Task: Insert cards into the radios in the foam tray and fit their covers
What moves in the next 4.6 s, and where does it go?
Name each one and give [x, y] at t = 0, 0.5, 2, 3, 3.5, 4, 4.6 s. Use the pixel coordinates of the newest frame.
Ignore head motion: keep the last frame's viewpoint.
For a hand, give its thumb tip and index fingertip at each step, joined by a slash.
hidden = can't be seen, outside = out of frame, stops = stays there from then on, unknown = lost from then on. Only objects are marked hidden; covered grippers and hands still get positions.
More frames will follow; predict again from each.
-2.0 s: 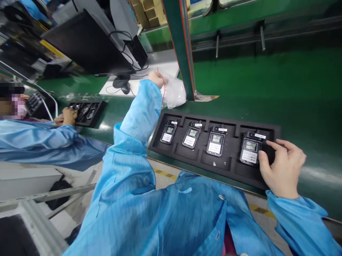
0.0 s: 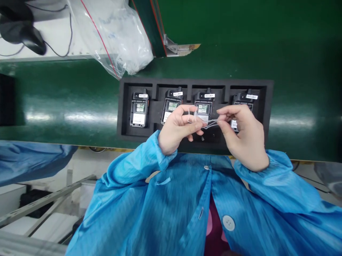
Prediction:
bunch of clear rectangular gaskets: [191, 119] [181, 112] [157, 109] [175, 111] [181, 111] [181, 112] [183, 108]
clear rectangular gasket: [211, 124] [210, 125] [210, 114] [204, 111] stops
left hand: [207, 124]/[196, 111] [193, 112]/[181, 108] [164, 123]/[160, 107] [170, 127]/[180, 122] [191, 126]/[198, 115] [192, 129]/[199, 112] [198, 129]/[202, 106]
right hand: [222, 122]/[219, 113] [218, 123]/[214, 121] [216, 111]/[214, 109] [210, 113]/[207, 110] [208, 104]/[203, 104] [217, 111]/[208, 107] [219, 119]/[212, 107]

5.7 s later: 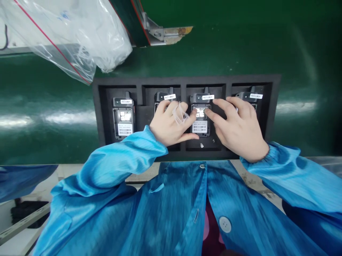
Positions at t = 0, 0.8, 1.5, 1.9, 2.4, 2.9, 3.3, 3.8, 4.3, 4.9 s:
bunch of clear rectangular gaskets: [181, 114] [150, 134] [145, 165] [145, 164] [145, 161] [144, 157] [139, 150] [135, 137] [136, 143] [136, 109]
clear rectangular gasket: hidden hidden hidden hidden hidden [154, 155] [166, 150] [155, 146] [157, 142] [165, 114]
left hand: [197, 141]/[196, 112] [138, 129]/[169, 132] [106, 154]/[175, 150] [105, 153]/[176, 144] [110, 147]/[174, 145] [114, 137]/[165, 140] [116, 137]/[156, 134] [159, 150]/[165, 148] [151, 149]/[153, 136] [148, 132]/[160, 120]
right hand: [218, 123]/[208, 111] [212, 124]/[198, 113] [154, 153]/[158, 151] [162, 153]/[166, 153] [172, 145]/[167, 145] [167, 147]/[158, 152] [170, 145]/[170, 147] [159, 151]/[165, 144] [169, 142]/[171, 144] [170, 107]/[175, 111]

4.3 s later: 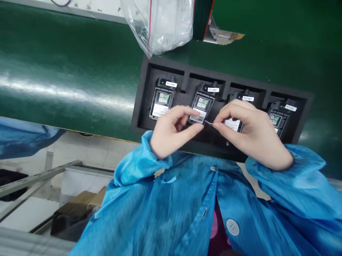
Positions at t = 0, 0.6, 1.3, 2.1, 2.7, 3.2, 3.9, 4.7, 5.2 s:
bunch of clear rectangular gaskets: [186, 120] [178, 93] [178, 97] [185, 91] [185, 95] [180, 123] [172, 123] [164, 116] [150, 120]
clear rectangular gasket: [208, 123] [202, 104] stops
clear rectangular gasket: hidden hidden hidden hidden hidden hidden [192, 121] [210, 119] [227, 122]
left hand: [206, 127]/[201, 118] [182, 117]/[196, 109] [184, 118]/[197, 107] [193, 112]/[199, 98] [191, 112]/[196, 107] [161, 130]/[167, 142] [179, 119]/[184, 113] [162, 114]/[164, 110] [117, 97]/[118, 92]
right hand: [216, 127]/[217, 129] [211, 98]/[212, 103] [214, 108]/[209, 103] [217, 114]/[208, 101] [216, 111]/[205, 100] [198, 125]/[190, 119] [198, 121]/[201, 123] [215, 118]/[218, 122] [237, 117]/[239, 118]

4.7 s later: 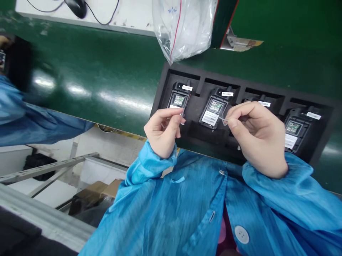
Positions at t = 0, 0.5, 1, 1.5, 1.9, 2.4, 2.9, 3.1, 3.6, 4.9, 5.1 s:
black foam tray of radios: [234, 119] [234, 119] [257, 126] [263, 127] stops
bunch of clear rectangular gaskets: [181, 114] [167, 118] [158, 121] [183, 119] [187, 118] [187, 117] [187, 117] [186, 117] [187, 113] [221, 112] [223, 110]
clear rectangular gasket: [223, 120] [240, 125] [252, 123] [205, 115] [203, 115] [205, 115] [204, 114] [205, 115] [205, 115] hidden hidden
left hand: [180, 113]/[182, 110] [141, 97]/[142, 93] [179, 122]/[174, 110] [189, 131]/[199, 123] [193, 131]/[200, 124] [194, 130]/[201, 119] [194, 130]/[203, 119] [194, 131]/[201, 120] [197, 127]/[199, 115] [228, 129]/[237, 116] [232, 127]/[237, 113]
right hand: [229, 120]/[231, 123] [251, 121]/[253, 121] [264, 125]/[266, 125] [212, 112]/[213, 114] [209, 110]/[211, 112] [214, 111]/[215, 113] [222, 121]/[214, 116] [219, 130]/[210, 122] [219, 126]/[211, 113] [288, 136]/[288, 126] [317, 145]/[321, 134]

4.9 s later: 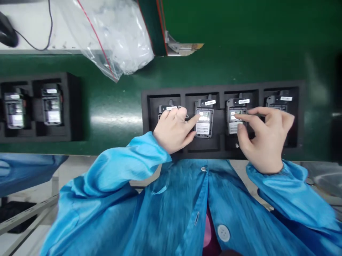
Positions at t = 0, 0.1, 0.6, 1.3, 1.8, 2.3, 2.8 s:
bunch of clear rectangular gaskets: [182, 115] [183, 113] [186, 106] [231, 122] [258, 132] stops
black radio back cover: hidden hidden outside outside outside [336, 117] [324, 117]
left hand: [192, 131]/[198, 116] [196, 127]/[199, 113] [191, 122]/[203, 107] [245, 148]/[247, 137] [269, 152]/[274, 137] stops
right hand: [241, 126]/[239, 116] [264, 128]/[264, 119] outside outside [313, 118]/[313, 101] [286, 112]/[283, 100] [289, 112]/[283, 101]

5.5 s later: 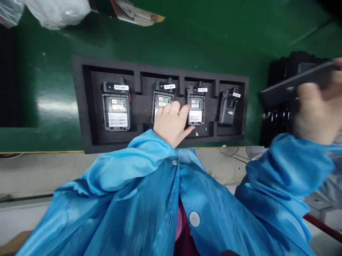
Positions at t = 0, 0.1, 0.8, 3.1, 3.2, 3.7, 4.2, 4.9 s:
black radio back cover: hidden [239, 95] [197, 106] [198, 111] [198, 111] [198, 111] [198, 111] hidden
black radio back cover: hidden hidden hidden [299, 94] [305, 91] [276, 87] [218, 81] [164, 105]
left hand: [191, 125]/[187, 107] [191, 125]/[187, 107] [190, 125]/[186, 104] [195, 125]/[201, 104] [195, 125]/[201, 104] [197, 126]/[204, 104] [153, 119]/[148, 107] [159, 126]/[149, 116]

